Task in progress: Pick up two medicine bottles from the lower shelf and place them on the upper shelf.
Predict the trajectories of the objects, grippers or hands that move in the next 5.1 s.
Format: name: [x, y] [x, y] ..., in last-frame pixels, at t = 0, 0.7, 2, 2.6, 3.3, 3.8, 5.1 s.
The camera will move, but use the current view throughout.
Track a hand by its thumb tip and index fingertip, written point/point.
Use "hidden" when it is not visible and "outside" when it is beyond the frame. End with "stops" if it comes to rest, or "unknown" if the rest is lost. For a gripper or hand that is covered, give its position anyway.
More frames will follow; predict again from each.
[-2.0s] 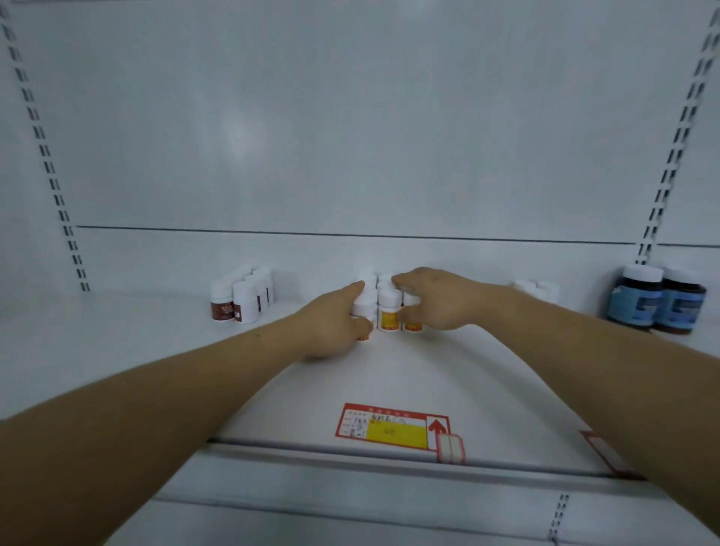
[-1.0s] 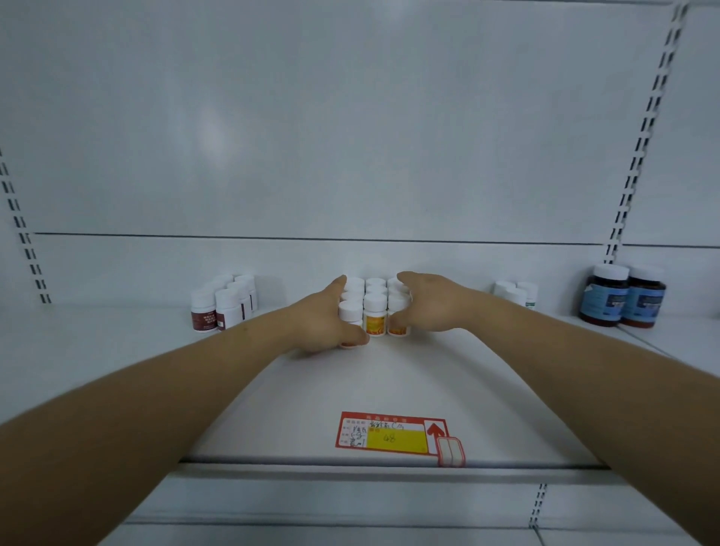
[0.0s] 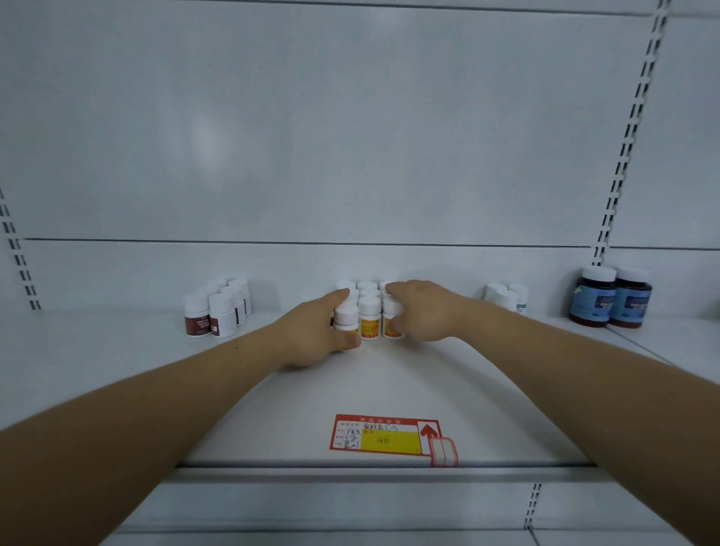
left hand: [361, 336]/[347, 285] [362, 341]/[341, 282] [353, 334]/[340, 275] [483, 350]/[468, 293] [519, 332]/[484, 277] [496, 317]/[485, 288] [620, 318]/[568, 285]
right hand: [388, 318]/[389, 303] [393, 317]/[395, 307] [401, 292]/[408, 255] [544, 305]/[550, 263] [523, 315]/[511, 287] [517, 302]/[502, 284] [631, 298]/[619, 268]

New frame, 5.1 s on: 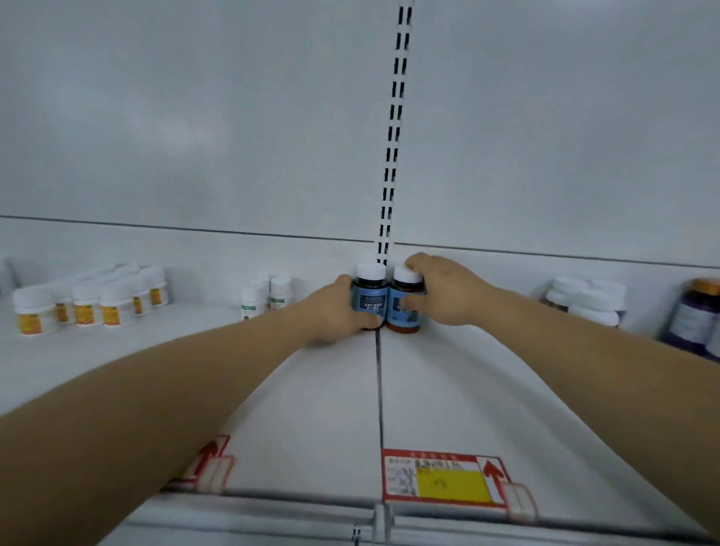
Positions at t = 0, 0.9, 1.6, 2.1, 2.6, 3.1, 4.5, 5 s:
white bottle with navy and gold label: [594, 308] [594, 308] [599, 329] [585, 327] [589, 327] hidden [592, 331] [592, 331]
white bottle with navy and gold label: hidden hidden [610, 315] [593, 315] [599, 314] hidden [599, 313] [599, 313]
left hand: [381, 321]/[355, 283] [430, 328]/[417, 284] [611, 349]/[564, 289] [595, 348]/[572, 318] [622, 355]/[574, 308] outside/[682, 291] outside/[714, 314] outside/[714, 316]
right hand: [402, 300]/[407, 267] [481, 293]/[496, 251] [623, 320]/[615, 265] [616, 314]/[597, 281] [617, 314]/[603, 274] outside outside outside

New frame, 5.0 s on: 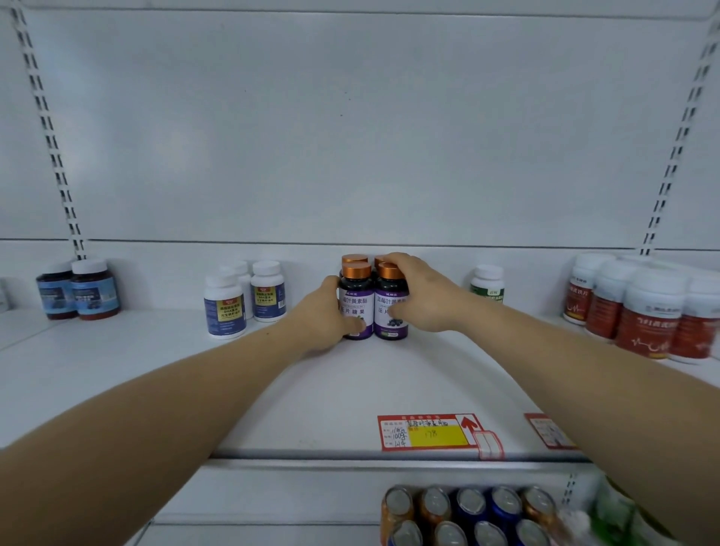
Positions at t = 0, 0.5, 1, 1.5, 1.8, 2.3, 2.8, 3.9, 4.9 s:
left hand: [367, 322]/[348, 285] [374, 302]/[368, 260] [477, 345]/[454, 294] [506, 320]/[473, 290] [504, 315]/[473, 292] [555, 324]/[515, 284] [686, 333]/[627, 271] [680, 341]/[629, 280] [684, 326]/[630, 255]
right hand: [389, 308]/[377, 262] [438, 283]/[457, 236] [527, 304]/[543, 256] [518, 349]/[518, 332] [519, 347]/[519, 333] [614, 265]/[608, 241] [695, 303]/[671, 263] [702, 308]/[672, 261] [715, 303]/[685, 250]

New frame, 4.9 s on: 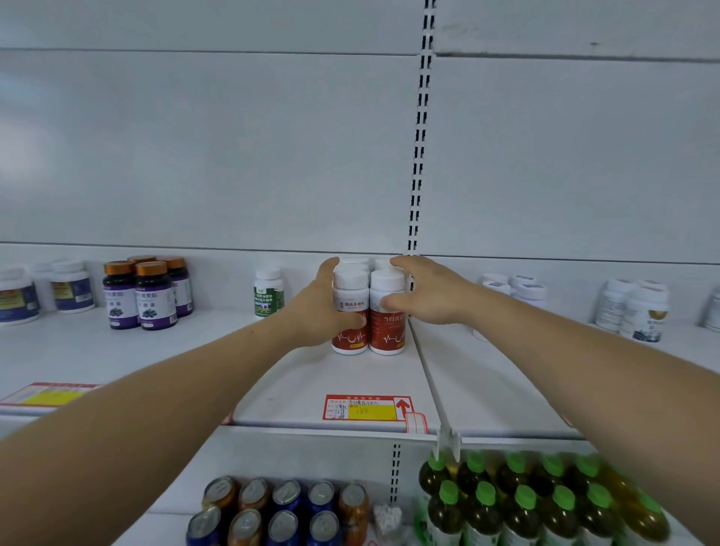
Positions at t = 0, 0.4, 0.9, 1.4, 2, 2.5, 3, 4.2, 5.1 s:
white bottle with blue stripe label: [492, 311] [492, 311] [492, 311] [498, 311] [507, 313] [505, 312] [503, 313] [510, 312] [510, 312]
white bottle with blue stripe label: [530, 296] [530, 296] [530, 296] [533, 314] [540, 314] stops
left hand: [362, 319]/[340, 257] [393, 293]/[387, 234] [507, 334]/[477, 281] [505, 329]/[487, 297] [509, 324]/[493, 294] [517, 334]/[485, 287] [511, 332]/[487, 291] [678, 335]/[633, 298] [650, 335]/[614, 311]
right hand: [381, 297]/[390, 253] [432, 293]/[442, 249] [541, 300]/[543, 258] [534, 315]/[524, 280] [542, 309]/[533, 281] [535, 312]/[525, 281] [535, 310]/[526, 278] [670, 314]/[652, 272] [653, 308]/[641, 283]

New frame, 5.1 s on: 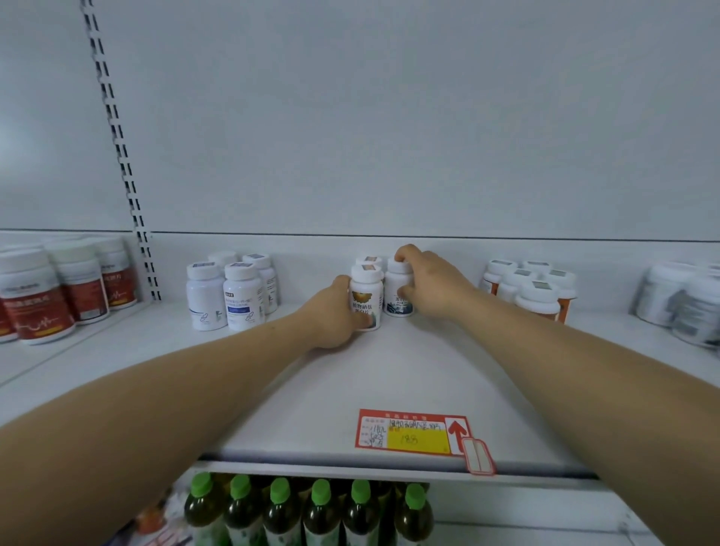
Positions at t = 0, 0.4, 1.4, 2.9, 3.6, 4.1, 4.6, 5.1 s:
white bottle with orange label: [538, 301] [538, 301] [539, 320] [529, 319] [540, 320] stops
white bottle with orange label: hidden hidden [585, 310] [577, 307] [579, 307] [568, 305] [557, 304] [557, 305]
left hand: [373, 319]/[356, 292] [370, 297]/[350, 249] [570, 342]/[533, 291] [547, 342]/[518, 298] [568, 303]/[518, 263] [559, 338]/[530, 277] [549, 338]/[555, 299] [562, 341]/[538, 277]
right hand: [399, 288]/[397, 260] [410, 267]/[426, 229] [565, 304]/[557, 253] [565, 302]/[540, 264] [614, 278]/[609, 230] [566, 309]/[558, 255] [557, 312]/[542, 262] [559, 308]/[543, 263]

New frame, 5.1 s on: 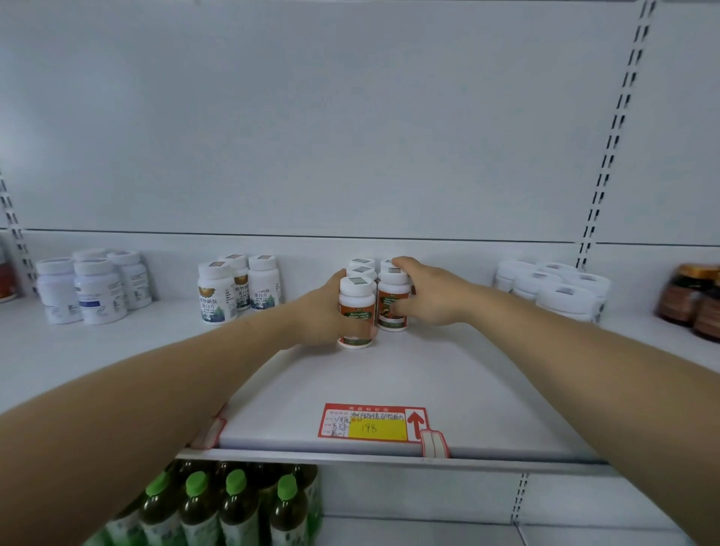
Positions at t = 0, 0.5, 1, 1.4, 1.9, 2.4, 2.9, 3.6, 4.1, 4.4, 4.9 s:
wide white jar: [566, 304] [566, 304] [566, 304] [566, 304] [573, 326] [569, 326] [574, 328] [575, 327] [585, 327] [585, 327] [588, 347]
wide white jar: [593, 290] [593, 290] [593, 290] [593, 290] [604, 310] [605, 310] [611, 311] [615, 312] [620, 312] [629, 313] [636, 336]
left hand: [378, 332]/[375, 273] [377, 334]/[364, 275] [392, 308]/[389, 256] [510, 349]/[480, 285] [588, 346]/[552, 276] [578, 345]/[544, 283] [579, 352]/[534, 271] [573, 350]/[533, 279] [580, 349]/[543, 273] [581, 350]/[539, 274] [706, 316]/[653, 247]
right hand: [393, 302]/[392, 260] [391, 301]/[396, 252] [452, 270]/[468, 221] [555, 259]/[561, 231] [586, 309]/[561, 266] [572, 308]/[558, 270] [579, 312]/[561, 269] [577, 307]/[559, 269] [580, 310]/[562, 278] [581, 314]/[561, 273] outside/[718, 225]

